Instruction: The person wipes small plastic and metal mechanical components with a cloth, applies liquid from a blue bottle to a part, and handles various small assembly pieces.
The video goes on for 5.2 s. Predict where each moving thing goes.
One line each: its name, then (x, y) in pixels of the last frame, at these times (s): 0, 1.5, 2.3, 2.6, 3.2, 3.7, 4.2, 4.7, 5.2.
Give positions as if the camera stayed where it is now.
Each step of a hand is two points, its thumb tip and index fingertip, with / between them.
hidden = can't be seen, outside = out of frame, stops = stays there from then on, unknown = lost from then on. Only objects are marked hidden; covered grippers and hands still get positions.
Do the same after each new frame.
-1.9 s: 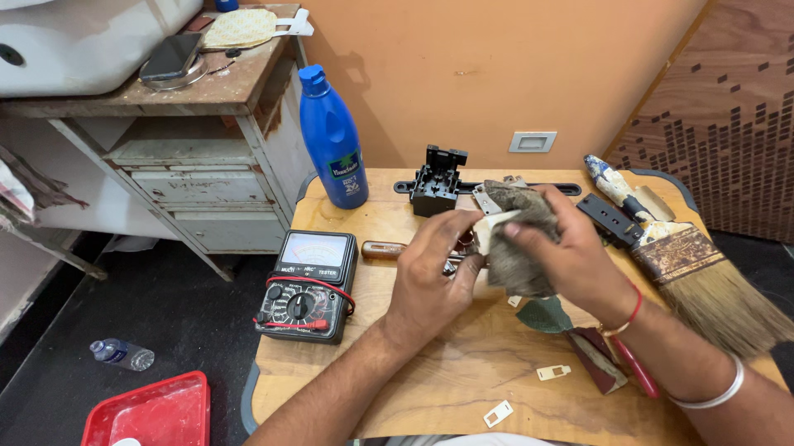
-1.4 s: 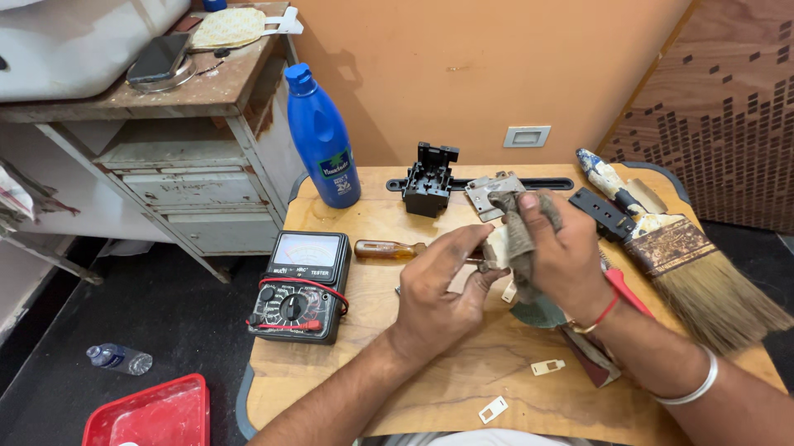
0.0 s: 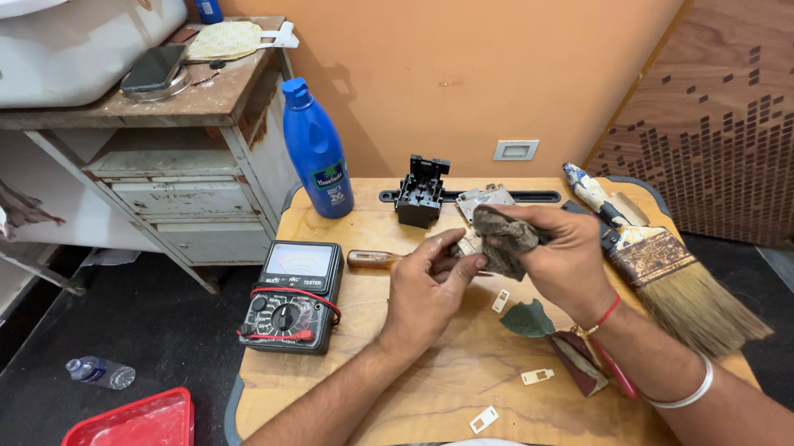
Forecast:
gray-brown cloth: (502, 238) (542, 233) (513, 228) (485, 211) (382, 228) stops
cream plastic block with square hole: (469, 247) (499, 261) (512, 270) (425, 235) (392, 238) (476, 258) (498, 258) (490, 266) (497, 273)
green sandpaper piece: (527, 320) (527, 320) (527, 320) (527, 320) (527, 320) (528, 316) (536, 276) (510, 265) (510, 259)
left hand: (479, 263)/(463, 234) (481, 280)/(475, 236) (495, 292)/(495, 251) (414, 256)/(415, 216) (365, 254)/(402, 235) (472, 295)/(451, 250) (505, 292)/(481, 248) (501, 290)/(481, 246) (505, 295)/(489, 252)
right hand: (497, 235)/(491, 213) (538, 196)/(510, 213) (531, 227)/(526, 230) (496, 232)/(495, 213) (517, 167)/(513, 156) (530, 334)/(531, 297) (545, 253)/(545, 242) (525, 232)/(522, 226) (525, 232)/(526, 228)

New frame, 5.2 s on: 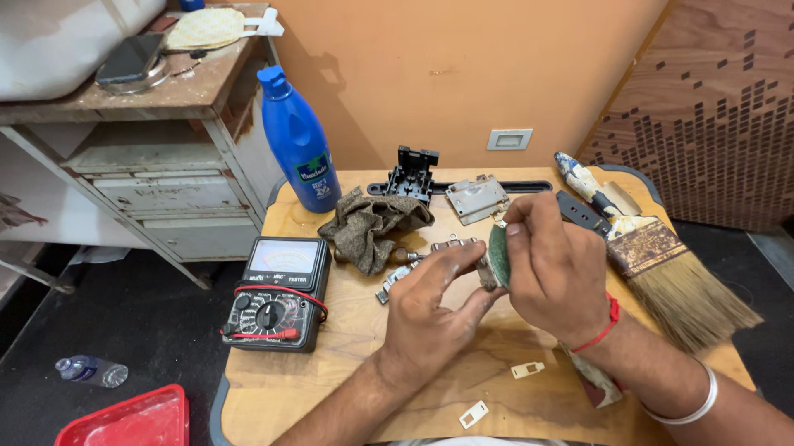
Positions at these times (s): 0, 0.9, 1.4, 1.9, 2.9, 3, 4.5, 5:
cream plastic block with square hole: (488, 269) (489, 273) (487, 275) (488, 272) (451, 289) (455, 290) (438, 286) (435, 279)
green sandpaper piece: (499, 255) (505, 271) (502, 275) (510, 277) (468, 278) (477, 279) (452, 302) (446, 289)
left hand: (496, 291)/(479, 247) (502, 295)/(491, 253) (494, 298)/(485, 255) (489, 293)/(485, 249) (414, 243)/(450, 255) (420, 246)/(456, 257) (419, 250)/(444, 262) (417, 249)/(442, 257)
right hand: (516, 226)/(517, 222) (525, 233)/(522, 226) (524, 243)/(511, 239) (529, 241)/(516, 238) (472, 287)/(472, 262) (474, 286)/(475, 261) (477, 305)/(465, 305) (482, 291)/(462, 286)

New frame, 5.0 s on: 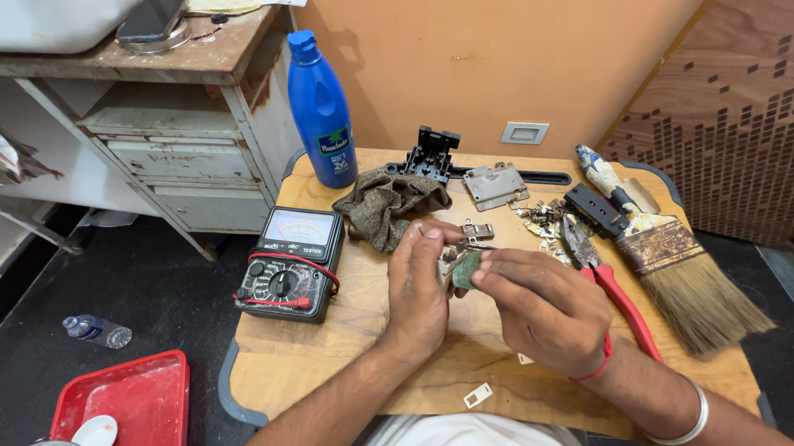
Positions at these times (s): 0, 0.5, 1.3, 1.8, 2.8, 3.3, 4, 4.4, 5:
green sandpaper piece: (466, 270) (460, 279) (464, 270) (458, 286) (459, 293) (470, 276) (463, 278) (460, 281) (466, 275)

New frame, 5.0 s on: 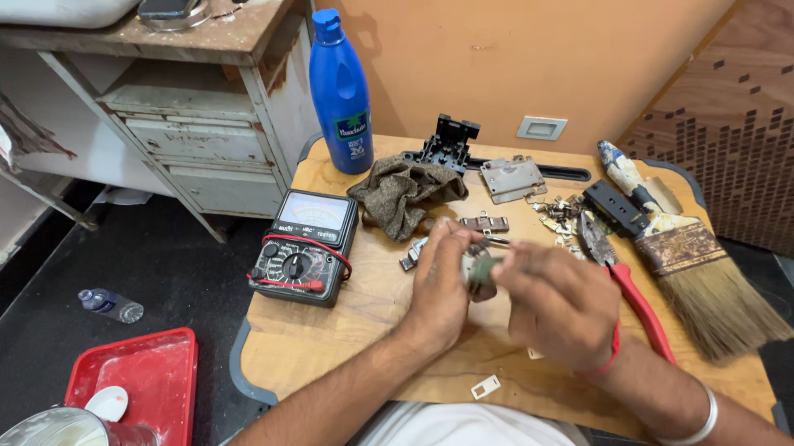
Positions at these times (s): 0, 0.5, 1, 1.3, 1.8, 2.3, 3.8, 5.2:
cream plastic block with square hole: (471, 265) (480, 272) (463, 263) (459, 270) (477, 271) (487, 258) (471, 255) (485, 279)
green sandpaper piece: (483, 269) (542, 260) (491, 271) (488, 272) (507, 261) (529, 255) (493, 289) (479, 286)
left hand: (456, 232)/(473, 243) (458, 230)/(481, 244) (441, 224)/(464, 229) (444, 240)/(461, 233) (461, 238)/(506, 271) (453, 242)/(502, 232) (427, 225)/(495, 233) (440, 237)/(500, 256)
right hand: (514, 266)/(501, 267) (558, 248)/(566, 231) (504, 263)/(483, 238) (501, 265)/(483, 239) (523, 252)/(504, 224) (545, 242)/(525, 214) (499, 286)/(514, 274) (491, 274)/(490, 266)

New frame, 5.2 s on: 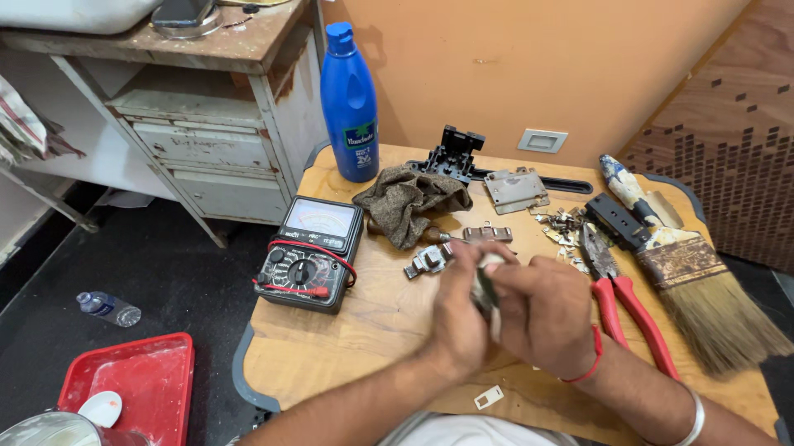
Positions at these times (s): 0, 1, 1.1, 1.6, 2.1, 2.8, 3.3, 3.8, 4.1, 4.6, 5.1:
gray-brown cloth: (408, 202) (408, 202) (408, 202) (408, 202) (408, 202) (408, 202) (408, 202) (430, 189) (429, 187) (468, 202) (460, 219)
cream plastic block with square hole: (490, 285) (482, 271) (479, 270) (476, 268) (480, 272) (464, 266) (440, 248) (390, 225) (415, 242) (439, 255) (431, 260)
green sandpaper piece: (485, 291) (480, 293) (478, 294) (483, 294) (488, 294) (541, 256) (501, 296) (511, 292) stops
left hand: (446, 242)/(506, 263) (437, 234)/(504, 256) (433, 234)/(501, 255) (429, 237)/(495, 250) (435, 244)/(498, 250) (411, 257)/(490, 244) (369, 212)/(455, 218) (319, 194)/(395, 193) (362, 189)/(437, 215) (396, 194)/(463, 228) (430, 206)/(468, 221)
right hand: (496, 280)/(496, 272) (499, 289)/(493, 277) (494, 290)/(490, 278) (499, 292)/(492, 282) (513, 284)/(507, 279) (560, 229)/(543, 228) (508, 296)/(493, 285) (482, 206)/(491, 193) (471, 176)/(473, 171) (482, 173)/(490, 168) (475, 269)/(447, 245)

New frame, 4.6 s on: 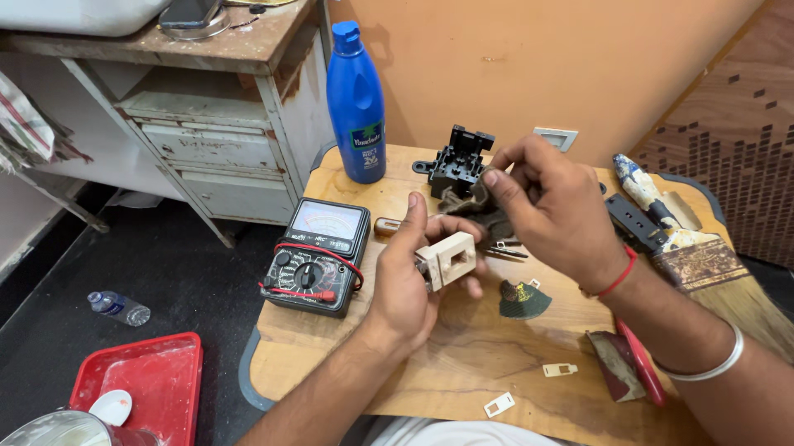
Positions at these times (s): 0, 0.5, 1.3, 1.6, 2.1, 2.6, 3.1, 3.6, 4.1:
gray-brown cloth: (478, 208) (469, 226) (467, 233) (469, 233) (467, 229) (446, 285) (433, 110) (431, 171) (431, 171)
cream plastic block with square hole: (447, 260) (439, 265) (436, 265) (436, 262) (430, 254) (344, 190) (377, 207) (417, 229) (520, 281)
left hand: (404, 198)/(472, 233) (438, 210)/(477, 226) (419, 227)/(435, 216) (421, 222)/(447, 214) (419, 216)/(443, 205) (277, 157)/(325, 170) (286, 167)/(363, 174) (346, 190)/(402, 184) (464, 221)/(488, 227)
right hand: (491, 177)/(499, 172) (483, 276)/(455, 251) (470, 290)/(457, 273) (474, 292)/(454, 274) (476, 308)/(462, 291) (533, 244)/(508, 236) (539, 67)/(532, 63) (535, 168)/(523, 122) (536, 299)/(531, 251)

